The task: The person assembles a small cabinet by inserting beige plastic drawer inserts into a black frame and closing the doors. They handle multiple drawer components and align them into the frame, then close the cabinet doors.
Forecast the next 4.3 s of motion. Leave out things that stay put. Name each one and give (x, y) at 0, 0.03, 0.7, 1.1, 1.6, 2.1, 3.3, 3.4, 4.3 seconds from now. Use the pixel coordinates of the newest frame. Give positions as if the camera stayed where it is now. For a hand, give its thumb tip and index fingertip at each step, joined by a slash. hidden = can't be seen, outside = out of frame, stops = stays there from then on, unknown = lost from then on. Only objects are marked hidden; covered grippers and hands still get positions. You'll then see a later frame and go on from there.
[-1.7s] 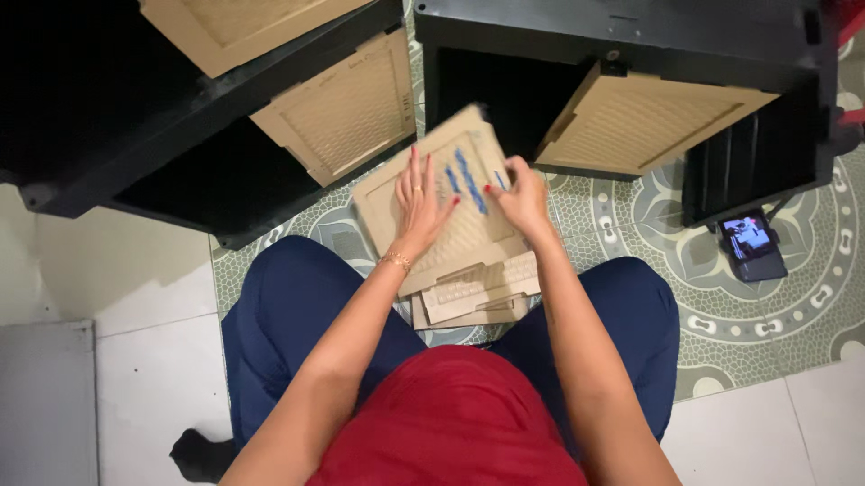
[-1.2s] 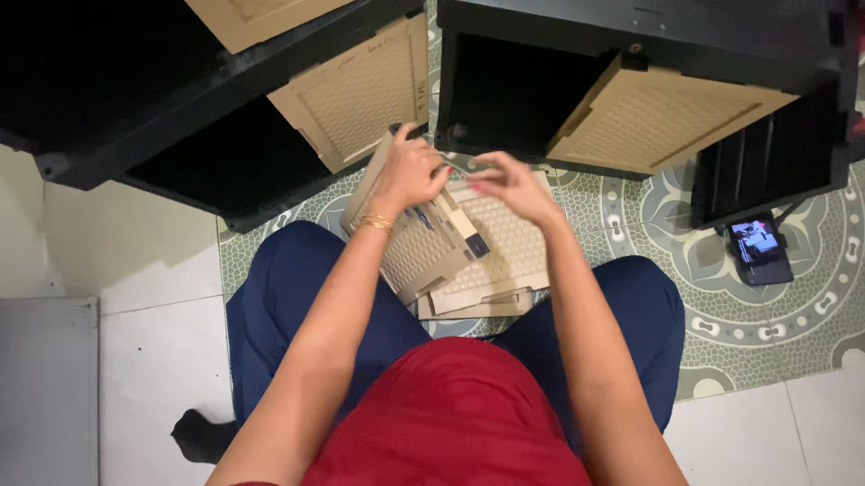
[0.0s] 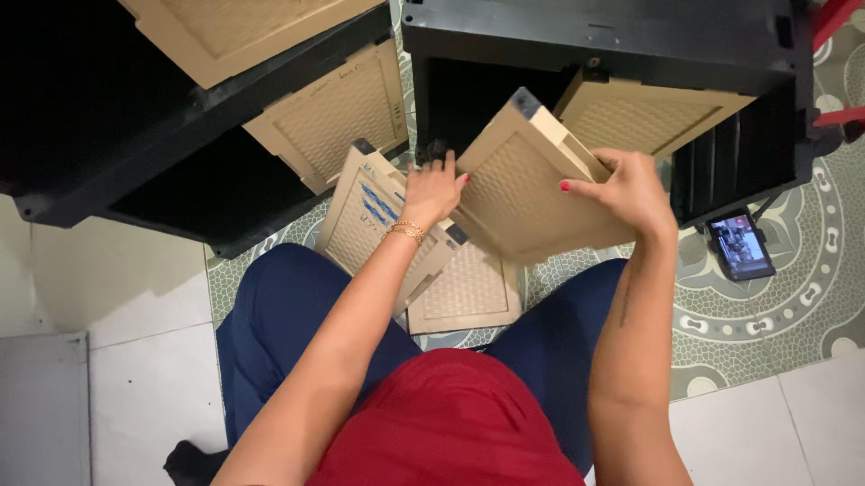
beige door panel with blue flower print: (383, 232) (382, 232) (412, 226) (461, 259) stops
plain beige woven door panel: (538, 182) (537, 183) (559, 135) (529, 151) (520, 147) (492, 134) (463, 109) (464, 111) (478, 109)
left hand: (464, 175)/(448, 150) (465, 173)/(451, 149) (478, 234)/(457, 197) (455, 168)/(424, 127) (457, 146)/(432, 117) (433, 130)/(409, 100) (432, 186)/(423, 160) (414, 164)/(391, 137) (434, 108)/(428, 73)
right hand: (566, 187)/(580, 164) (564, 186)/(578, 161) (584, 175)/(608, 132) (524, 179)/(537, 139) (562, 169)/(592, 137) (543, 155)/(565, 132) (526, 141)/(543, 115) (523, 141)/(539, 113) (533, 127)/(537, 85)

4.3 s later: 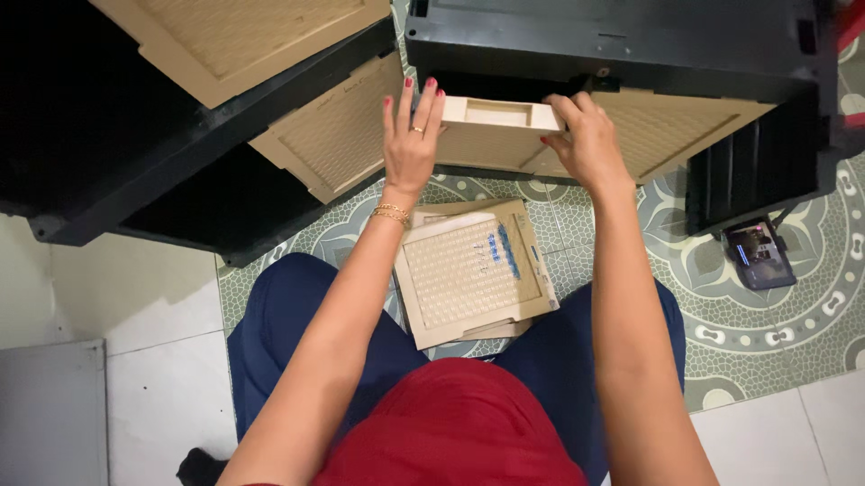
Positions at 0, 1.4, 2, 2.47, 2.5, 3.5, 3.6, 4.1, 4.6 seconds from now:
left hand: (446, 124)/(440, 90) (430, 108)/(435, 82) (428, 118)/(434, 84) (449, 105)/(448, 72) (455, 100)/(448, 65) (464, 96)/(452, 38) (463, 97)/(451, 41) (467, 100)/(452, 46) (468, 98)/(452, 50)
right hand: (546, 142)/(550, 101) (559, 104)/(557, 86) (555, 112)/(562, 94) (554, 120)/(562, 93) (553, 120)/(561, 94) (514, 103)/(570, 28) (512, 100)/(570, 29) (520, 109)/(572, 35) (513, 113)/(574, 38)

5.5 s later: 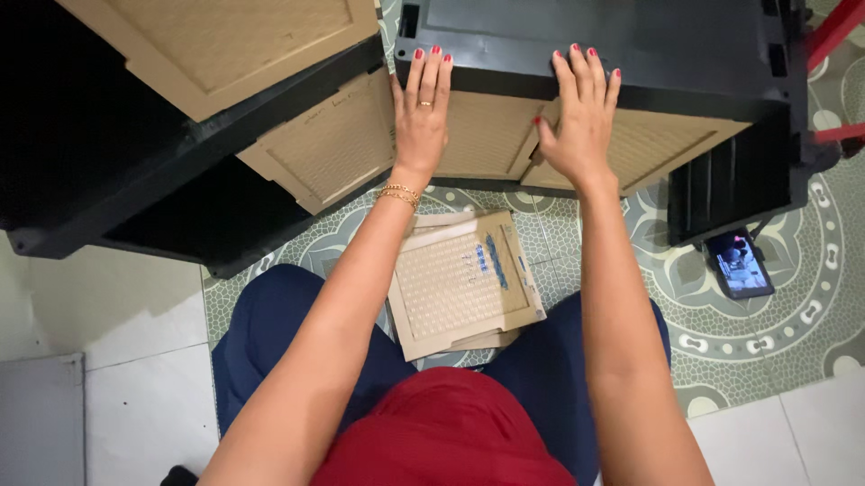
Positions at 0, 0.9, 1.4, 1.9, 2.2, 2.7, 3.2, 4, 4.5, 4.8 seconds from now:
plain beige woven door panel: (487, 136) (488, 138) (481, 137) (486, 135) (478, 133) (474, 133) (468, 139) (444, 158) (481, 163) (485, 151)
beige woven cabinet door: (638, 149) (638, 149) (638, 149) (629, 145) (615, 146) stops
left hand: (436, 104)/(448, 57) (431, 101)/(445, 56) (439, 117)/(451, 57) (427, 100)/(445, 52) (417, 101)/(432, 38) (420, 110)/(434, 50) (447, 142)/(435, 115) (427, 159)/(409, 129) (424, 137)/(389, 97) (460, 155)/(426, 105)
right hand: (539, 119)/(559, 56) (552, 145)/(564, 127) (510, 143)/(513, 106) (573, 134)/(636, 104) (593, 123)/(675, 115) (522, 145)/(532, 111) (502, 153)/(511, 108) (467, 175)/(474, 146) (515, 167)/(533, 140) (558, 171)/(573, 143)

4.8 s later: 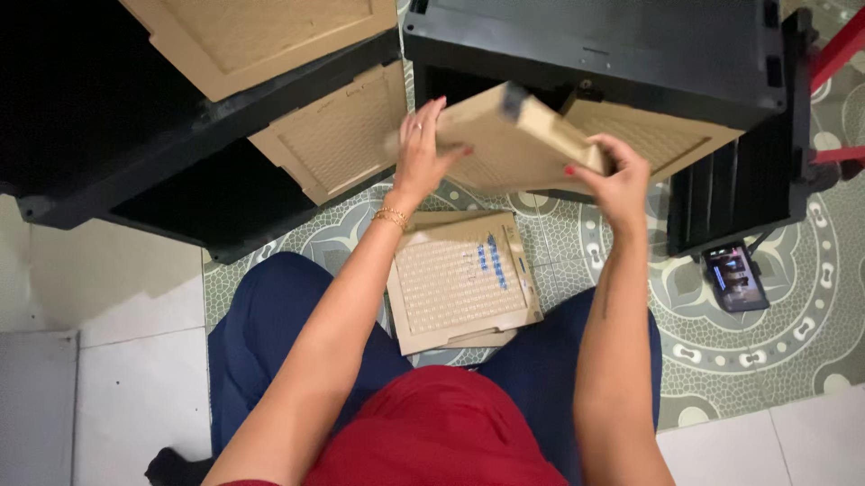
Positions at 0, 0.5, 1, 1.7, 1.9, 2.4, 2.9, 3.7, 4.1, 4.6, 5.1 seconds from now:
plain beige woven door panel: (497, 146) (481, 191) (467, 194) (462, 193) (464, 192) (464, 188) (473, 193) (472, 194) (474, 189) (471, 189) (476, 213)
left hand: (472, 149)/(442, 97) (490, 182)/(490, 140) (497, 192)/(497, 152) (498, 192)/(497, 153) (497, 191)/(497, 152) (497, 191)/(498, 153) (499, 192)/(495, 156) (493, 194)/(487, 154) (495, 190)/(490, 153) (494, 192)/(489, 152) (494, 196)/(489, 162)
right hand: (568, 171)/(584, 144) (532, 185)/(561, 132) (499, 203)/(526, 159) (511, 197)/(526, 161) (509, 197)/(529, 161) (508, 197)/(532, 163) (548, 157)/(553, 129) (565, 140)/(577, 92) (567, 141)/(579, 89) (527, 161)/(546, 141) (507, 200)/(522, 169)

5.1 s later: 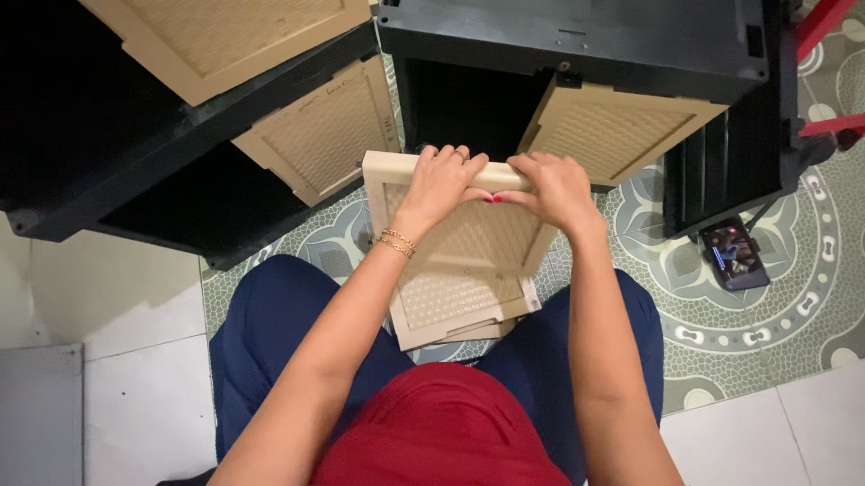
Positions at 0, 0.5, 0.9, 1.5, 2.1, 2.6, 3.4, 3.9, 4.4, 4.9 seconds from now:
plain beige woven door panel: (462, 220) (456, 271) stops
beige woven cabinet door: (616, 134) (616, 134) (619, 135) (614, 138) (619, 155) (640, 171) (610, 173) (626, 184) (654, 213) (629, 181)
left hand: (485, 197)/(478, 163) (471, 216)/(467, 194) (521, 131)/(541, 96) (553, 142)/(528, 98) (565, 180)/(548, 156) (588, 218)/(571, 193) (626, 96)/(654, 60) (624, 85)/(651, 54) (620, 92)/(649, 63) (615, 102)/(623, 70)
right hand: (498, 201)/(512, 168) (477, 226)/(480, 208) (548, 160)/(578, 135) (655, 135)/(687, 117) (663, 143)/(685, 117) (677, 154)/(695, 125) (677, 151)/(691, 137) (660, 157)/(697, 133) (694, 179)/(713, 144) (678, 140)/(712, 130)

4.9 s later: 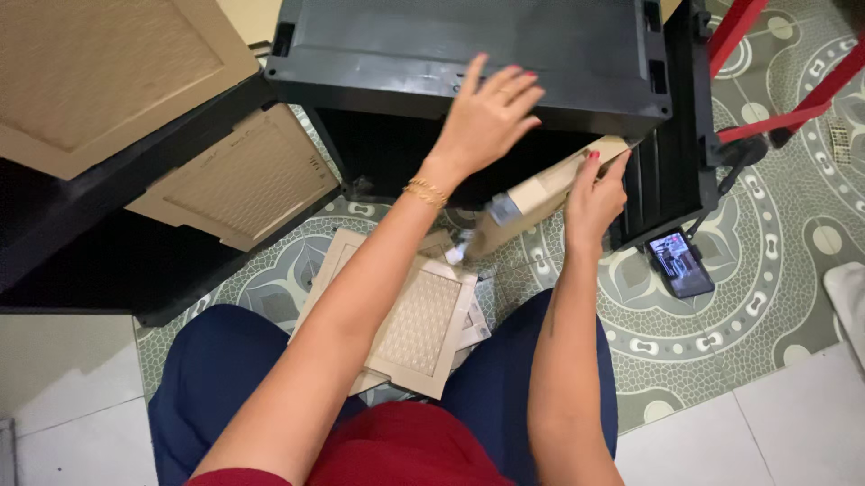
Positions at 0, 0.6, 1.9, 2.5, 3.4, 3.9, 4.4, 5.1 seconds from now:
plain beige woven door panel: (385, 312) (385, 312) (385, 306) (386, 306) (364, 286) (328, 219) (330, 186) (340, 188)
beige woven cabinet door: (543, 200) (521, 164) (513, 162) stops
left hand: (529, 120)/(532, 88) (439, 196)/(442, 168) (425, 303)/(429, 244) (427, 300)/(429, 240) (413, 250)/(390, 206) (353, 191)/(326, 175) (307, 164)/(304, 164) (328, 155)/(244, 124)
right hand: (596, 152)/(629, 138) (515, 169)/(558, 149) (448, 289)/(462, 260) (449, 287)/(461, 250) (437, 248)/(447, 205) (434, 168)/(487, 131) (455, 155)/(449, 162) (447, 183)/(459, 174)

